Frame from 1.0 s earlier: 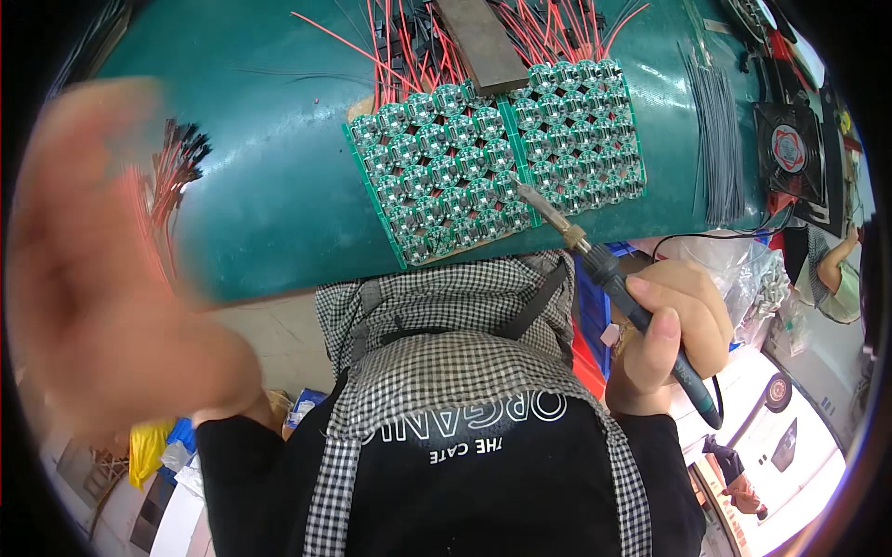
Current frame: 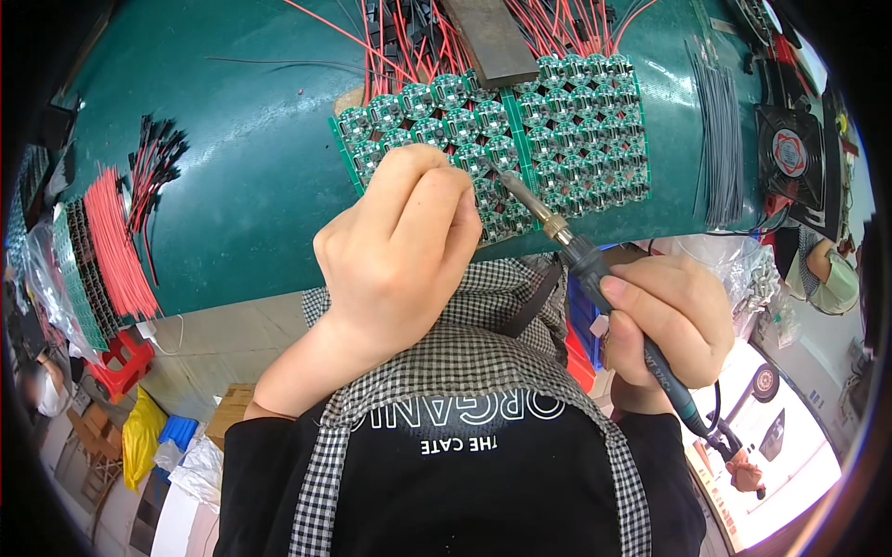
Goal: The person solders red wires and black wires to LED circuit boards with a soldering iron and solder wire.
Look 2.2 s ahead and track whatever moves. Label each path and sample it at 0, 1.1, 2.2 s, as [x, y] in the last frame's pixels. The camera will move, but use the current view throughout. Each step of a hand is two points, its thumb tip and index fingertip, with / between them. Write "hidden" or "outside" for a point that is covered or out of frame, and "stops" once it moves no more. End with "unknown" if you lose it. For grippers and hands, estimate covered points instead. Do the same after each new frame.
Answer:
soldering iron: [591, 270] [573, 277] [611, 306]
left hand: [455, 192]/[456, 188] [459, 185]/[457, 182] [461, 219]/[464, 211]
right hand: [608, 307]/[612, 282] [584, 309]/[590, 291] [617, 347]/[631, 321]

